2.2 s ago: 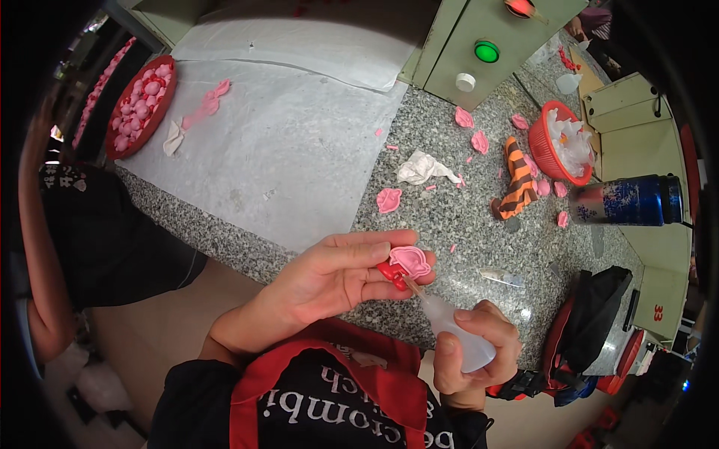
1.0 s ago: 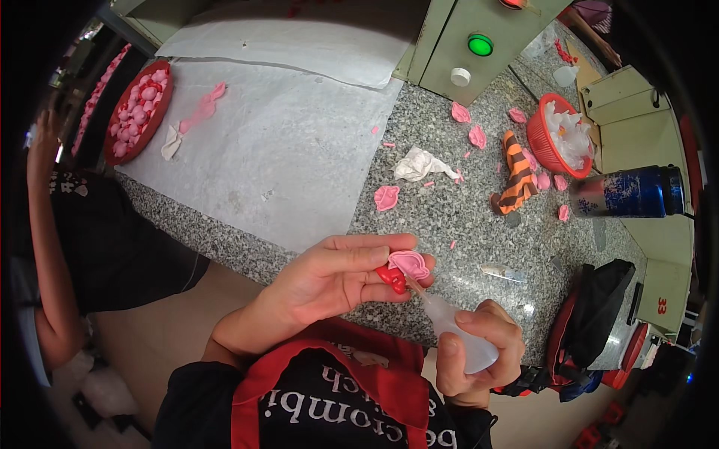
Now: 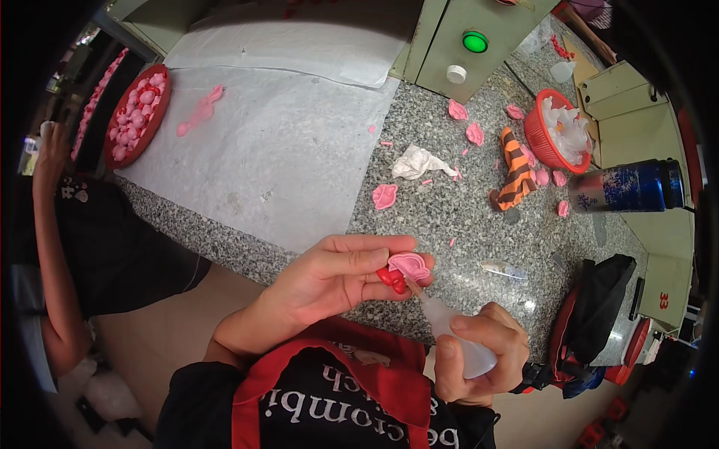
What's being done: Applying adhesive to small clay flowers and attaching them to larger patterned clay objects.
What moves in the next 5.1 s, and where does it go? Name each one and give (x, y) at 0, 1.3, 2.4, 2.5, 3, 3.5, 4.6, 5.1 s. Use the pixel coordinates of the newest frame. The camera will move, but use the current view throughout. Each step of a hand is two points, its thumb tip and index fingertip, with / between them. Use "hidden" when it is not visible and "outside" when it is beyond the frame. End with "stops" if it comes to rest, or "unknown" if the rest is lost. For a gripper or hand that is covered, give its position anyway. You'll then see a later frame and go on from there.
translucent glue squeeze bottle: (457, 338) (470, 333) (467, 339) (467, 339) (473, 339) (472, 341) (458, 342) (458, 344)
left hand: (380, 252)/(415, 239) (377, 254)/(411, 235) (373, 256)/(409, 236) (371, 254)/(407, 235) (372, 256)/(402, 227) (372, 252)/(405, 227) unknown
right hand: (434, 332)/(463, 322) (453, 324)/(480, 317) unknown

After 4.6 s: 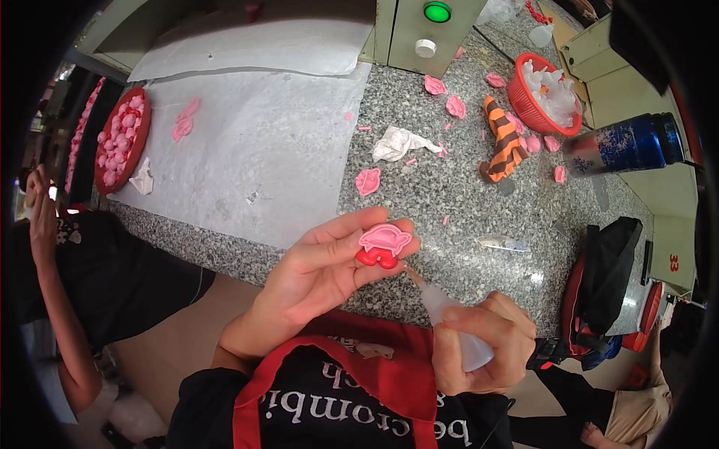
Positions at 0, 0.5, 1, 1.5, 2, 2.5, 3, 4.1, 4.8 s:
translucent glue squeeze bottle: (455, 327) (455, 329) (443, 334) (509, 250) (556, 206) (461, 250) (453, 295) (468, 295) (483, 292)
pink figure shell with red feet: hidden hidden hidden (369, 233) (382, 239) (397, 232) (411, 246) (412, 269) (422, 274)
pink domed half shell: (559, 174) (559, 174) (559, 174) (559, 174) (524, 189) (441, 230) (418, 253) (412, 269) (427, 275)
right hand: (440, 321)/(462, 314) (442, 325)/(462, 315) (434, 332)/(450, 321) (511, 264)/(512, 235) (530, 194)/(531, 197) (450, 243)/(453, 224) (417, 267)/(434, 238) (412, 289)/(438, 254) (427, 291)/(441, 273)

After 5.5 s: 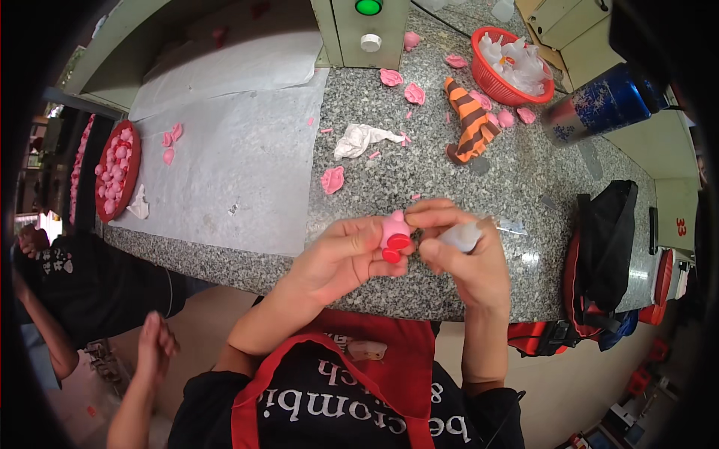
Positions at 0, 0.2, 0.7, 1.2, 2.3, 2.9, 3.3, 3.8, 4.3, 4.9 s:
translucent glue squeeze bottle: (462, 237) (460, 242) (450, 233) (486, 177) (480, 243) (518, 265) (528, 269) (516, 306) (514, 297) (533, 280)
pink figure shell with red feet: (394, 237) (401, 248) (394, 252) (325, 235) (418, 268) (475, 257) (484, 268) (494, 258) (489, 252) (505, 254)
pink domed half shell: (393, 229) (401, 240) (387, 242) (303, 224) (403, 263) (491, 261) (506, 271) (521, 271) (516, 265) (518, 260)
orange and brown striped cloth: (471, 123) (471, 123) (471, 123) (470, 122) (420, 228) (502, 209) stops
left hand: (377, 233)/(407, 233) (381, 238)/(415, 233) (376, 245)/(410, 232) (299, 234)/(347, 216) (400, 239)/(435, 255) (456, 238)/(482, 245) (477, 262)/(488, 252) (487, 261)/(500, 239) (489, 263)/(499, 242) (481, 255)/(489, 235)
right hand: (418, 248)/(416, 226) (419, 256)/(413, 227) (411, 259)/(408, 232) (450, 172)/(456, 159) (434, 243)/(437, 231) (489, 262)/(484, 229) (501, 271)/(495, 243) (493, 278)/(510, 275) (490, 272)/(508, 268) (494, 272)/(511, 240)

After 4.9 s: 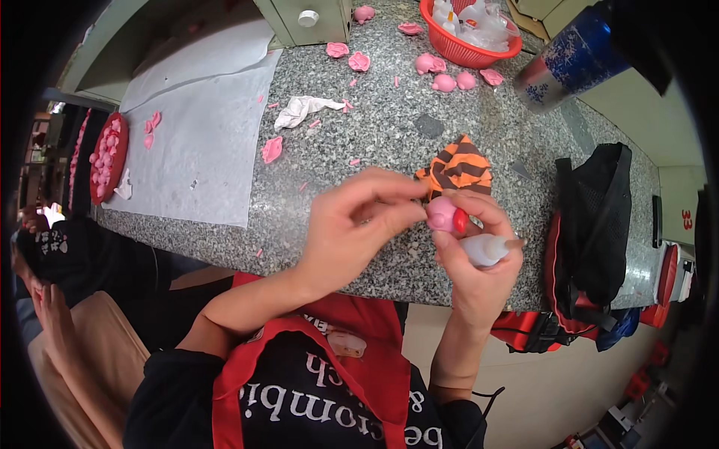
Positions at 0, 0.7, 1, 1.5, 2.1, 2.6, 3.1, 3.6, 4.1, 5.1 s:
translucent glue squeeze bottle: (485, 249) (465, 262) (458, 253) (454, 250) (442, 252) (461, 227) (453, 226) (445, 241) (500, 93) (220, 133)
pink figure shell with red feet: (446, 216) (424, 230) (419, 223) (404, 200) (399, 195) (406, 206) (406, 209) (391, 211) (330, 171) (198, 149)
pink domed half shell: (440, 213) (420, 228) (415, 222) (405, 205) (399, 200) (403, 206) (406, 209) (391, 211) (328, 168) (198, 149)
bunch of pink half shells: (453, 75) (453, 75) (453, 75) (453, 75) (453, 75) (453, 75) (453, 75) (453, 75) (459, 76) (272, 73)
left hand: (414, 216)/(425, 193) (399, 235)/(416, 225) (396, 222)/(408, 211) (375, 188)/(408, 188) (374, 185)/(403, 183) (399, 227)/(403, 185) (394, 229)/(396, 191) (366, 217)/(375, 191) (301, 168)/(319, 147) (186, 163)/(190, 144)
right hand: (433, 238)/(452, 198) (409, 244)/(434, 214) (404, 238)/(426, 206) (409, 225)/(433, 207) (408, 219)/(425, 209) (414, 223)/(425, 190) (424, 224)/(431, 196) (403, 229)/(415, 209) (488, 101)/(490, 77) (199, 164)/(200, 137)

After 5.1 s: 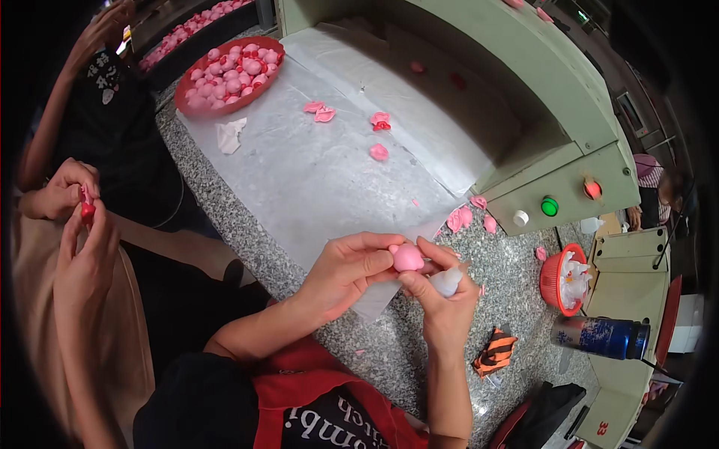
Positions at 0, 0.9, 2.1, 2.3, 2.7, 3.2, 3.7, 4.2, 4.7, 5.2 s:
translucent glue squeeze bottle: (446, 282) (427, 227) (491, 416) (482, 424) (471, 427) (468, 427) (471, 427) (471, 428) stops
pink figure shell with red feet: (381, 121) (381, 121) (461, 359) (456, 362) (448, 370) stops
left hand: (382, 252)/(397, 238) (370, 97)/(368, 90) (461, 353)/(475, 344) (455, 354)/(467, 346) (450, 351)/(461, 353) (446, 354)/(458, 358) stops
right hand: (401, 275)/(414, 248) (410, 229)/(413, 211) (490, 421)/(507, 401) (471, 427)/(495, 415) (457, 419)/(480, 415) (454, 426)/(473, 416) (457, 424)/(475, 415) (457, 418)/(479, 417) stops

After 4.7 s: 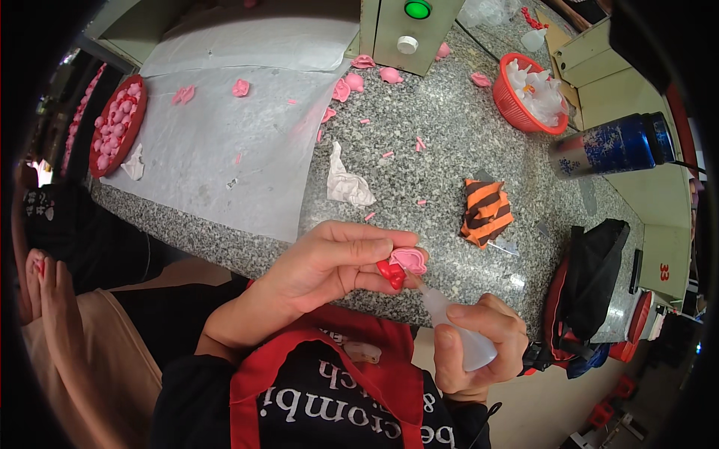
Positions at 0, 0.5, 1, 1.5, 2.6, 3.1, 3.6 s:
translucent glue squeeze bottle: (458, 331) (451, 335) (453, 332) (460, 329) (468, 328) (478, 325) (478, 325)
pink figure shell with red feet: (404, 263) (402, 261) (402, 259) (403, 259) (396, 257) (393, 247) hidden
right hand: (434, 319)/(459, 310) (430, 322)/(459, 316) (427, 318)/(454, 311) (438, 315)/(465, 307) (450, 316)/(475, 309) (461, 315)/(482, 307) (462, 316)/(482, 307)

